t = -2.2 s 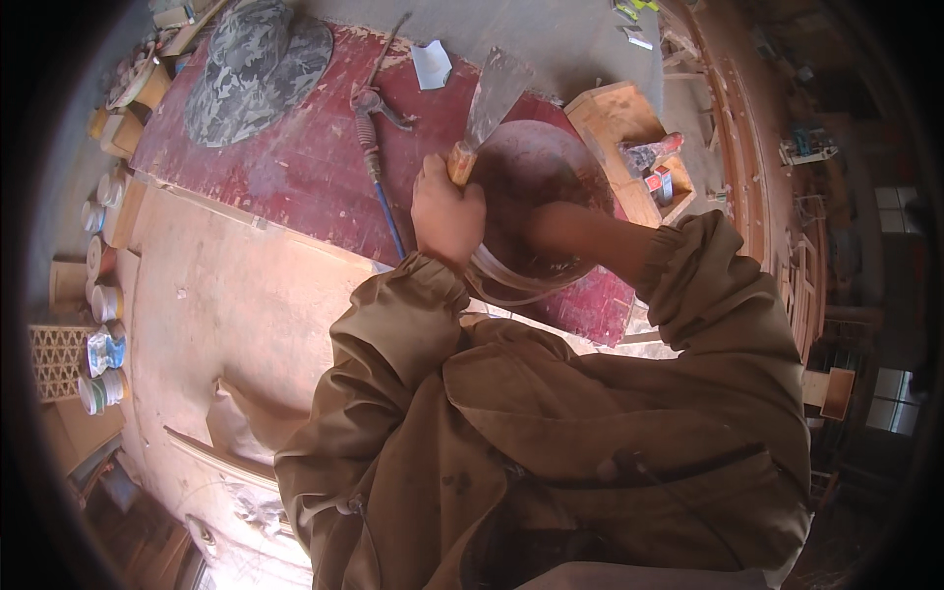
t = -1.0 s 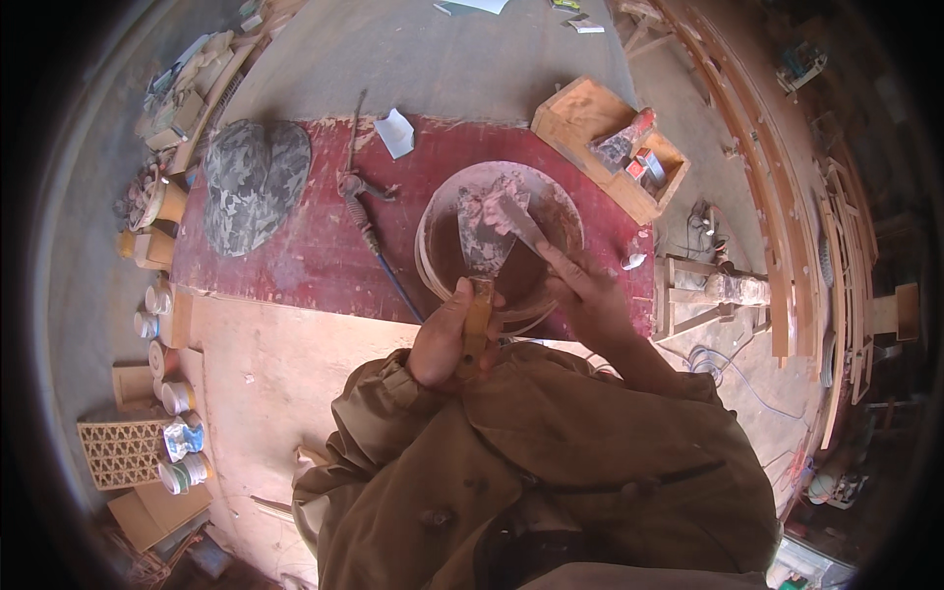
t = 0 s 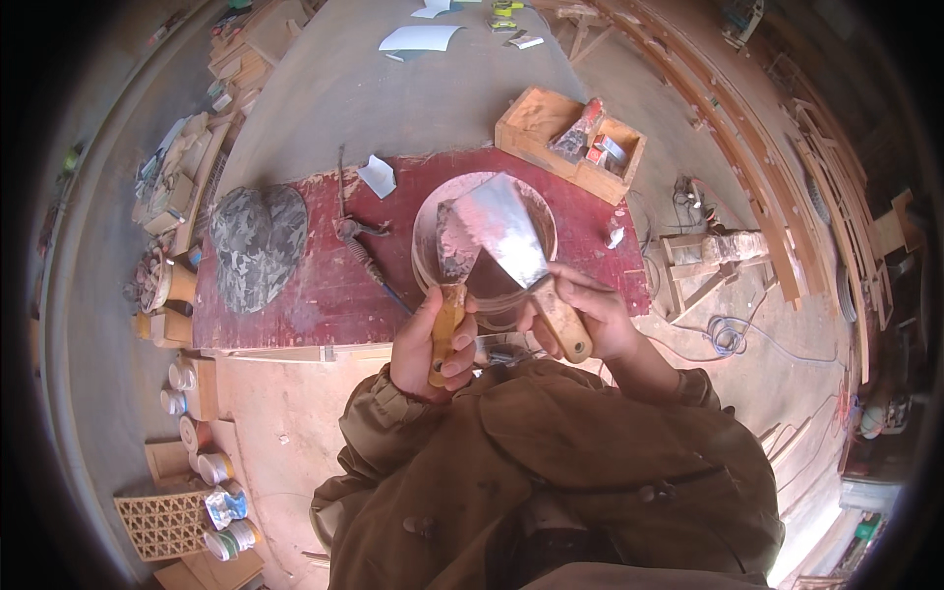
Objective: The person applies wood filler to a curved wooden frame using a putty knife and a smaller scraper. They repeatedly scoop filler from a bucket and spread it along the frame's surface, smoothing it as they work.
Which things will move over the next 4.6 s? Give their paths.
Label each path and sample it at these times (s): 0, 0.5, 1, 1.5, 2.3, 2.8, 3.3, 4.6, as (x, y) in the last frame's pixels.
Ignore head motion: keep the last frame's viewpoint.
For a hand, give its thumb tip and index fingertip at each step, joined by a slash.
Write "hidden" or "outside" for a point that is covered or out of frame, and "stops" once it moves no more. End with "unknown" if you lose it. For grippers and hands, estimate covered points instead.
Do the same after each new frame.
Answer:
wide putty knife with yellow handle: (453, 286) (473, 320) (688, 392) (773, 402) (854, 380) (879, 341) (875, 290) (821, 156)
narrow steel scraper with wooden handle: (534, 277) (581, 368) (648, 417) (760, 472) (843, 400) (858, 391) (869, 321) (824, 173)
left hand: (426, 286)/(468, 305) (439, 316)/(482, 350) (676, 377)/(676, 420) (773, 389)/(765, 414) (854, 373)/(852, 384) (878, 336)/(878, 347) (875, 288)/(874, 296) (824, 159)/(822, 162)
right hand: (568, 281)/(523, 265) (597, 382)/(577, 359) (638, 447)/(658, 415) (763, 480)/(752, 477) (835, 405)/(846, 397) (855, 392)/(857, 390) (870, 324)/(869, 320) (822, 173)/(822, 175)

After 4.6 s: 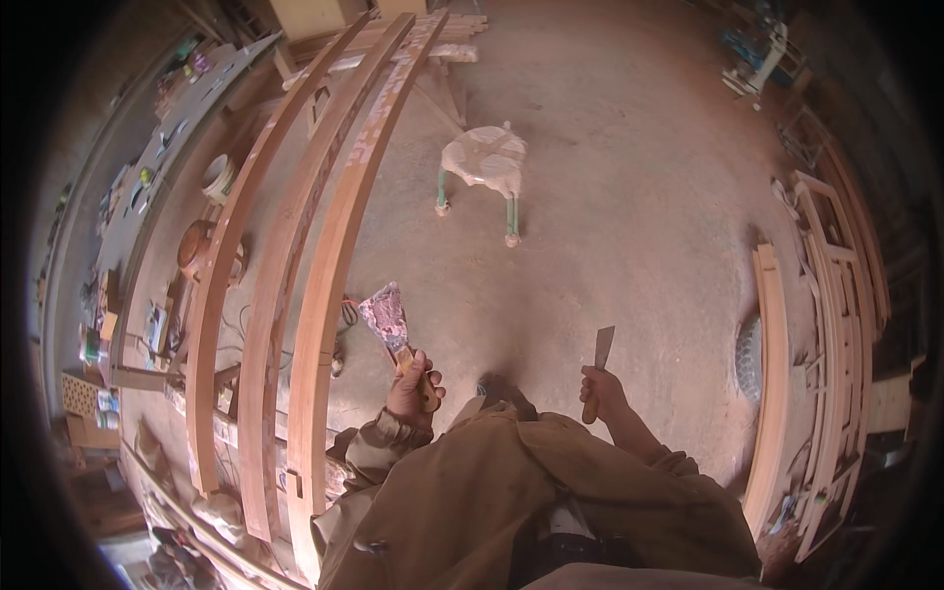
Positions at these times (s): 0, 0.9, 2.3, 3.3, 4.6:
wide putty knife with yellow handle: (395, 342) (361, 278) (272, 273) (309, 323) (354, 220)
narrow steel scraper with wooden handle: (599, 366) (505, 209) (466, 225) (466, 277) (345, 174)
padded stool with green legs: (484, 159) (487, 159) (422, 248) stops
long wooden frame beam with mortise and filler patches: (332, 251) (332, 251) (332, 251) (402, 229) (330, 228)
left hand: (417, 354)/(420, 357) (377, 279)/(382, 279) (284, 271)/(290, 278) (328, 315)/(330, 318) (364, 214)/(371, 221)
right hand: (585, 364)/(585, 369) (507, 193)/(507, 197) (462, 235)/(464, 236) (472, 285)/(474, 288) (360, 164)/(347, 171)

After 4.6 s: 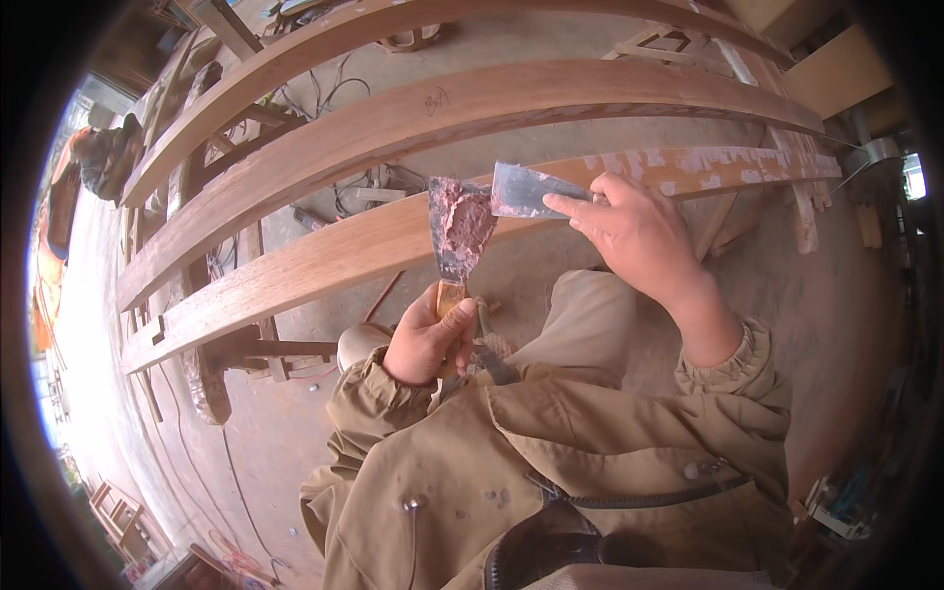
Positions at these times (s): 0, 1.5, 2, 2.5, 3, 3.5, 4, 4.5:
wide putty knife with yellow handle: (454, 274) (292, 235) (292, 233) (297, 231) (302, 226) (309, 225) stops
narrow steel scraper with wooden handle: (552, 198) (656, 164) (657, 157) (594, 150) (599, 144) (582, 153) (575, 149) (587, 156)
long wooden frame beam with mortise and filler patches: (413, 229) (527, 210) (515, 209) (509, 210) (504, 208) stops
left hand: (471, 301)/(468, 309) (317, 231)/(327, 250) (320, 229)/(329, 250) (324, 228)/(332, 250) (328, 224)/(336, 247) (332, 222)/(337, 238) stops
right hand: (590, 221)/(558, 200) (670, 163)/(653, 157) (670, 162)/(651, 156) (608, 151)/(592, 146) (608, 150)/(592, 145) (592, 153)/(569, 147) (593, 150)/(571, 145) (598, 162)/(579, 153)

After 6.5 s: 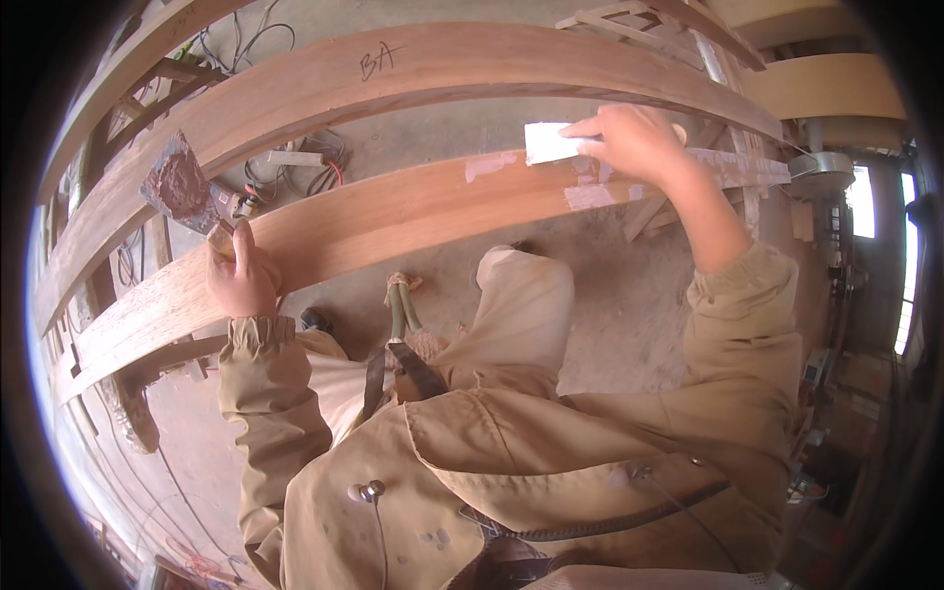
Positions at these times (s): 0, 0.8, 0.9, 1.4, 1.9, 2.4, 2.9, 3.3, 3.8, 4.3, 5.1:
wide putty knife with yellow handle: (211, 224) (205, 225) (204, 225) (208, 221) (209, 219) (213, 217) (219, 210) (221, 215) (228, 212) (231, 208) (236, 204)
narrow steel scraper with wooden handle: (578, 139) (583, 168) (575, 163) (570, 176) (553, 192) (584, 191) (465, 176) (479, 182) (452, 165) (450, 163) (457, 154)
long wooden frame beam with mortise and filler patches: (440, 204) (442, 203) (441, 203) (438, 204) (438, 203) (439, 202) (424, 212) (422, 212) stops
left hand: (237, 218)/(243, 232) (232, 221)/(239, 243) (233, 223)/(239, 238) (236, 220)/(241, 231) (238, 218)/(240, 221) (241, 216)/(246, 227) (247, 212)/(246, 222) (253, 216)/(252, 219) (259, 213)/(254, 218) (262, 209)/(255, 213) (264, 206)/(259, 213)
right hand: (583, 147)/(566, 133) (597, 176)/(575, 158) (591, 172)/(570, 155) (583, 182)/(562, 164) (567, 200)/(546, 183) (592, 198)/(579, 187) (476, 187)/(457, 166) (487, 192)/(472, 178) (463, 175)/(452, 165) (467, 173)/(448, 159) (469, 160)/(456, 152)

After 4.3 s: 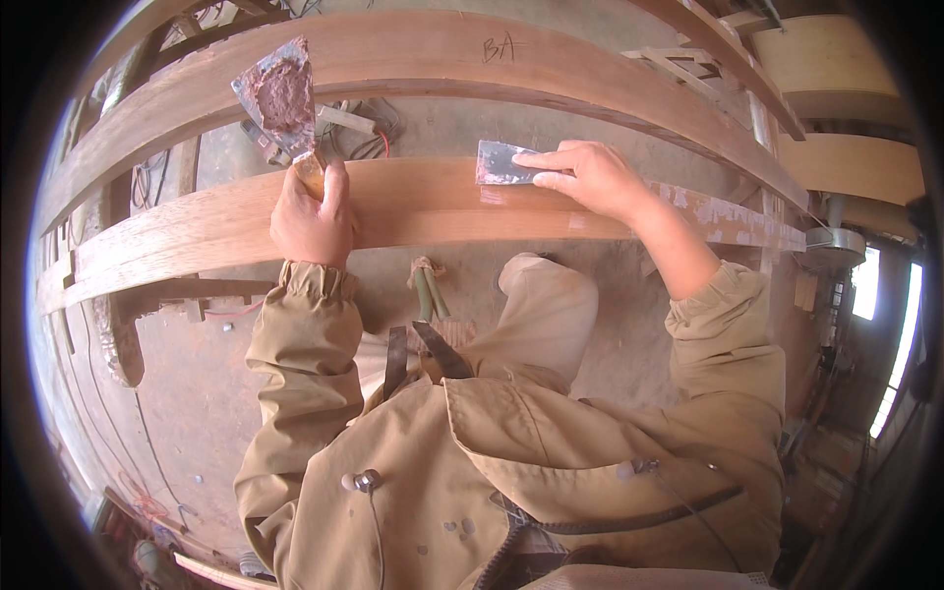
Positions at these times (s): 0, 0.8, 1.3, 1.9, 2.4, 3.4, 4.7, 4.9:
wide putty knife with yellow handle: (301, 150) (309, 148) (336, 145) (342, 146) (338, 142) stops
narrow steel scraper with wooden handle: (531, 167) (544, 161) (537, 118) (476, 117) (550, 174) (564, 173) (567, 167) (513, 157)
left hand: (338, 160)/(324, 163) (343, 157)/(328, 164) (363, 164)/(346, 170) (368, 168)/(348, 175) (362, 162)/(345, 175) (362, 164)/(344, 179) (361, 165)/(346, 175) (362, 163)/(348, 171)
right hand: (546, 181)/(529, 163) (555, 170)/(541, 159) (543, 133)/(532, 117) (490, 124)/(478, 111) (566, 185)/(555, 169) (579, 180)/(565, 167) (565, 175)/(551, 161) (524, 170)/(511, 155)

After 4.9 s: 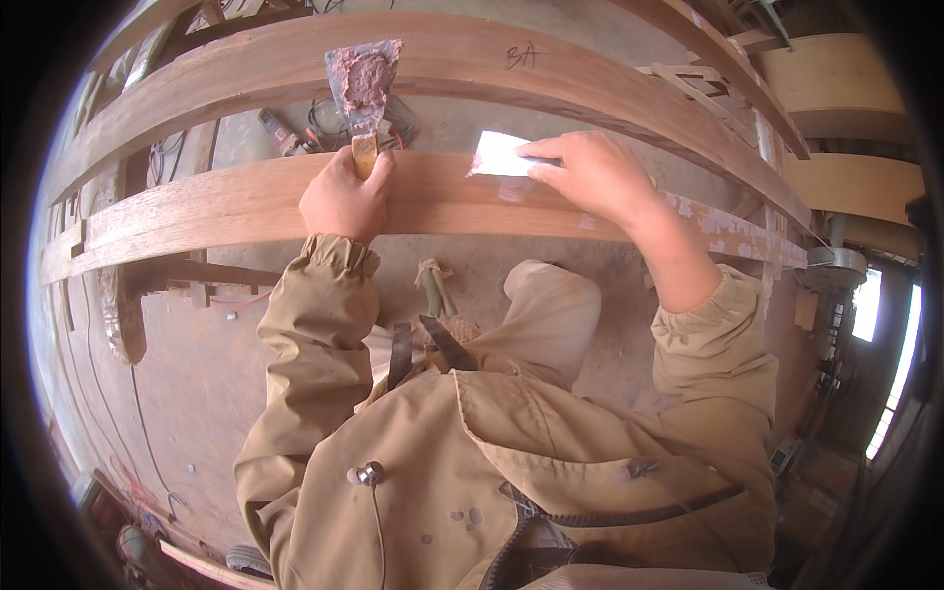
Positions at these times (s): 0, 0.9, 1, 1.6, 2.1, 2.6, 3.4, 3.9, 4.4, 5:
wide putty knife with yellow handle: (363, 131) (369, 130) (365, 134) (369, 129) (365, 133) (360, 132) (353, 134) (385, 128) (365, 128) (361, 133)
narrow steel scraper with wooden handle: (531, 158) (516, 154) (537, 154) (492, 158) (537, 188) (528, 178) (554, 204) (592, 214) (529, 206) (528, 202)
long wooden frame beam with mortise and filler patches: (504, 198) (505, 195) (498, 197) (502, 196) (501, 198) (504, 197) (489, 194) (463, 197) (492, 194) (494, 197)
right hand: (541, 170)/(529, 156) (537, 156)/(515, 155) (542, 157)/(525, 154) (501, 167)/(489, 155) (548, 201)/(534, 187) (543, 187)/(534, 179) (568, 220)/(557, 205) (586, 222)/(577, 202) (542, 217)/(527, 198) (543, 215)/(527, 197)

